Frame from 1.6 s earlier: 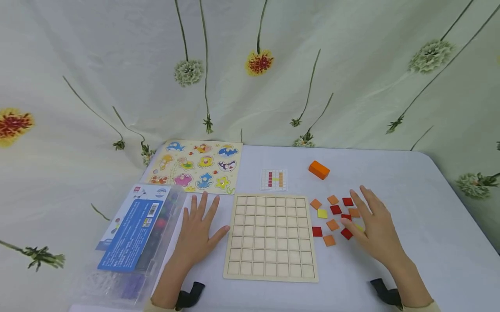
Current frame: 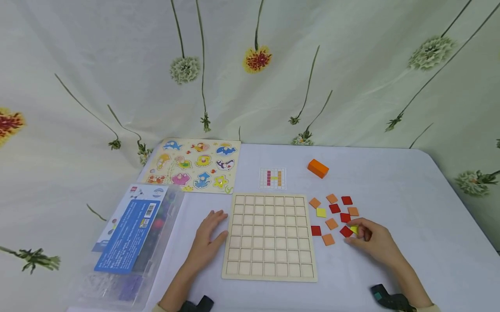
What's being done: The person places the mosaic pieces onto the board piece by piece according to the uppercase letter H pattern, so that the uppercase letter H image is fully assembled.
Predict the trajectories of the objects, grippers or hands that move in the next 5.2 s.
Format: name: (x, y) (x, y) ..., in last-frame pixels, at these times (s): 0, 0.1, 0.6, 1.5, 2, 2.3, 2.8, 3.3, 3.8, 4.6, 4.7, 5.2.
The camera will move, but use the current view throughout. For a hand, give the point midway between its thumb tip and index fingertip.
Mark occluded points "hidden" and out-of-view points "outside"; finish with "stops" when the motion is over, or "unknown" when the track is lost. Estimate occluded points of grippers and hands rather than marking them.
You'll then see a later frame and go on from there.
red square mosaic tile: (346, 231) (346, 231) (346, 231) (349, 223) (312, 205) (281, 202) (262, 206) (259, 209) stops
right hand: (336, 231) (336, 231) (337, 232) (339, 224) (304, 207) (274, 204) (253, 207) (251, 210) (268, 208) (316, 220) (316, 222) (311, 228)

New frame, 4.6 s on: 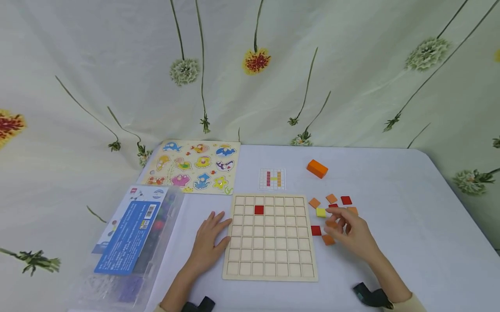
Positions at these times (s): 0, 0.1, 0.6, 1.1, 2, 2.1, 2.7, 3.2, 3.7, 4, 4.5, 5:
red square mosaic tile: (316, 231) (316, 231) (316, 231) (316, 231) (316, 230) (316, 230) (321, 222) (317, 208) (296, 201) (280, 204) (262, 215) (260, 219)
right hand: (315, 220) (315, 221) (311, 228) (309, 230) (309, 231) (309, 231) (313, 224) (309, 210) (288, 202) (273, 205) (255, 216) (252, 219)

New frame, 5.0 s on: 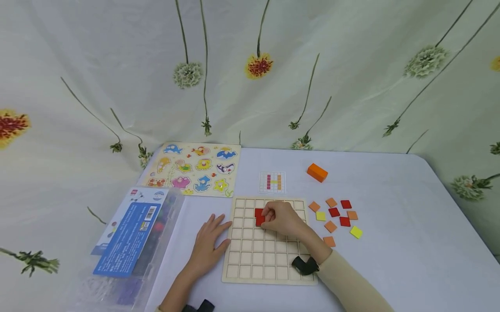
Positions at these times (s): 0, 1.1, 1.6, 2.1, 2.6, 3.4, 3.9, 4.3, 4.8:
red square mosaic tile: (345, 222) (345, 222) (345, 222) (345, 222) (345, 222) (344, 221) (345, 220) (352, 215) (339, 206)
right hand: (253, 222) (262, 221) (322, 211) (344, 211) (337, 218) (336, 222) (338, 221) (342, 215) (330, 207)

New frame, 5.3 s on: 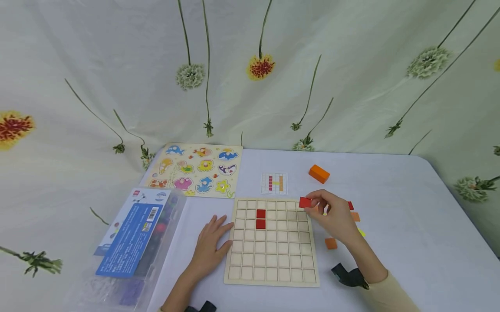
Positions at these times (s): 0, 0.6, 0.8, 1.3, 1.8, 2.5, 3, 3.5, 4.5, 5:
red square mosaic tile: (305, 203) (272, 217) (268, 223) (262, 231) (260, 234) stops
right hand: (296, 205) (263, 219) (258, 224) (253, 233) (251, 236) (261, 233) (312, 205) (334, 201) (328, 212) (328, 213)

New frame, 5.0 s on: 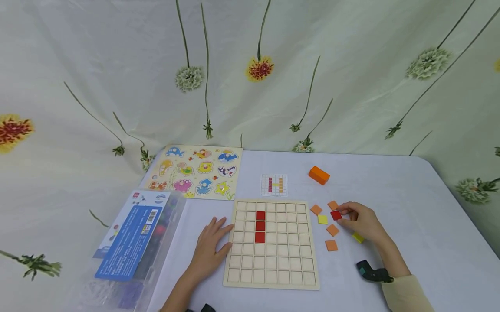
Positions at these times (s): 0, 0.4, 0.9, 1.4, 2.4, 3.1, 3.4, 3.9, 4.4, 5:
red square mosaic tile: (336, 215) (336, 215) (336, 215) (341, 210) (294, 218) (266, 244) (263, 247) stops
right hand: (328, 214) (328, 215) (327, 216) (332, 212) (286, 220) (257, 245) (255, 247) (252, 248) (253, 248) (305, 208)

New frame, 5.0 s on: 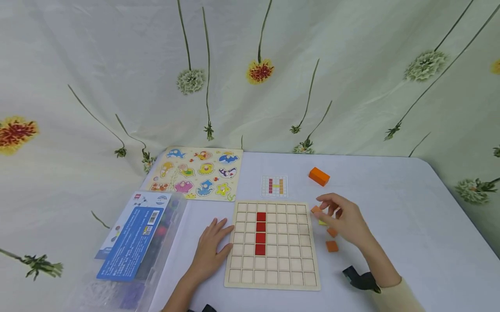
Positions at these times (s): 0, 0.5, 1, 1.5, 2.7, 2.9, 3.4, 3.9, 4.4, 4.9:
red square mosaic tile: (348, 208) (348, 208) (348, 208) (348, 208) (345, 208) (347, 205) (348, 198) (317, 211) (277, 240) (264, 257)
right hand: (305, 208) (340, 191) (339, 199) (336, 206) (336, 209) (338, 207) (338, 199) (308, 213) (268, 243) (254, 259)

